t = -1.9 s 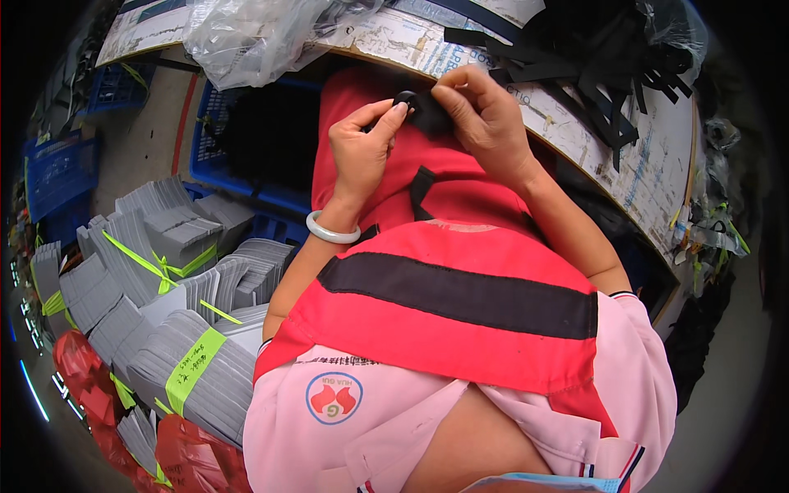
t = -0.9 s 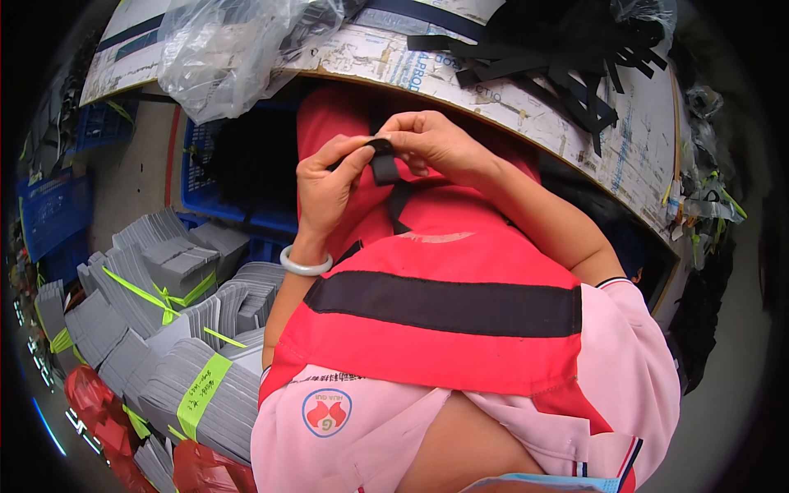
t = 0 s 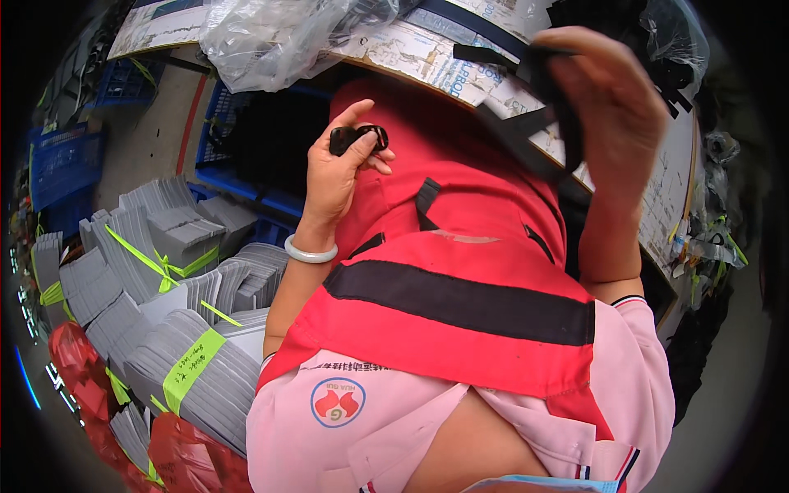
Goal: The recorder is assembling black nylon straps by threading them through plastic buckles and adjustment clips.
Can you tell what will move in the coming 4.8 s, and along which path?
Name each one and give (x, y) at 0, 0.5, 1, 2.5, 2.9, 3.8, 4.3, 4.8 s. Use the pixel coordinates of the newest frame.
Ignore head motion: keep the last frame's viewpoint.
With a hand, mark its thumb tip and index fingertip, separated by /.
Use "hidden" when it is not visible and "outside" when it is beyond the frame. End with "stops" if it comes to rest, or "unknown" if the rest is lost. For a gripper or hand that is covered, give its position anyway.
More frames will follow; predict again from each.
black nylon strap: (561, 105) (408, 144) (418, 167) (421, 130) (427, 136) (325, 144) hidden hidden
black nylon strap: hidden hidden hidden hidden hidden hidden (551, 111) (456, 163)
black plastic buckle: (374, 138) (419, 163) (395, 127) (412, 117) (418, 116) (386, 106) hidden hidden
black plastic buckle: (341, 141) (355, 141) (369, 141) (391, 157) (335, 160) (220, 177) (389, 130) (401, 139)
black plastic buckle: hidden hidden hidden hidden hidden (220, 191) (384, 162) (387, 170)
left hand: (370, 133)/(371, 108) (417, 162)/(425, 156) (388, 130)/(398, 123) (402, 121)/(410, 114) (411, 121)/(414, 113) (213, 157)/(213, 139) (394, 130)/(396, 128) (393, 131)/(410, 117)
right hand: (547, 73)/(542, 43) (415, 138)/(415, 133) (411, 148)/(413, 153) (431, 131)/(427, 126) (434, 134)/(441, 121) (488, 100)/(489, 88) (551, 118)/(551, 105) (451, 142)/(448, 157)

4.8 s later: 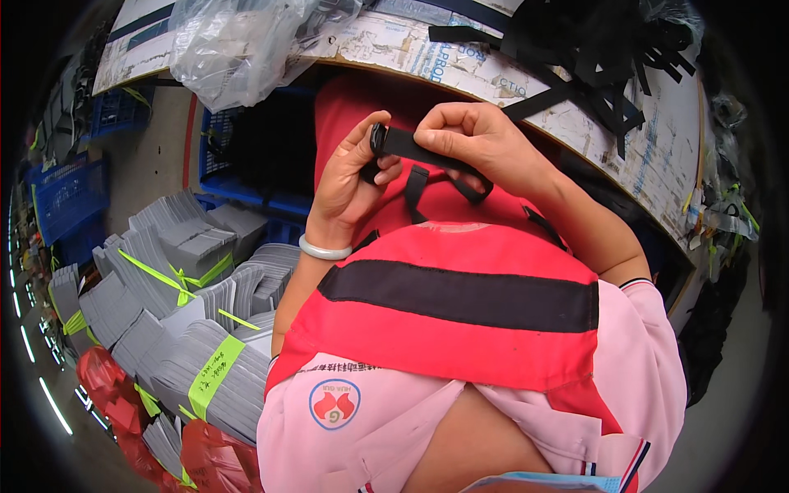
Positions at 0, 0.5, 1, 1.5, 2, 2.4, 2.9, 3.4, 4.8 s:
black nylon strap: (434, 158) (434, 162) (431, 161) (432, 177) (409, 138) (394, 128) (281, 158) hidden hidden
black nylon strap: (540, 102) (540, 102) (540, 102) (540, 102) (540, 102) (540, 102) (545, 95) (406, 156) (382, 147)
black plastic buckle: (378, 139) (380, 144) (392, 136) (395, 129) (392, 117) (381, 152) hidden hidden hidden
black plastic buckle: (369, 173) (373, 173) (377, 168) (380, 170) (359, 153) (285, 190) (231, 224) (367, 133) (381, 117)
left hand: (368, 133)/(384, 115) (375, 138)/(389, 122) (385, 131)/(396, 122) (377, 130)/(389, 126) (391, 129)/(389, 113) (371, 157)/(376, 145) (224, 202)/(218, 191) (376, 142)/(382, 139) (375, 122)/(381, 113)
right hand: (425, 138)/(427, 152) (413, 137)/(416, 153) (405, 129)/(403, 140) (410, 126)/(406, 118) (405, 115)/(409, 123) (403, 118)/(400, 126) (489, 130)/(474, 97) (419, 140)/(417, 139) (406, 140)/(414, 138)

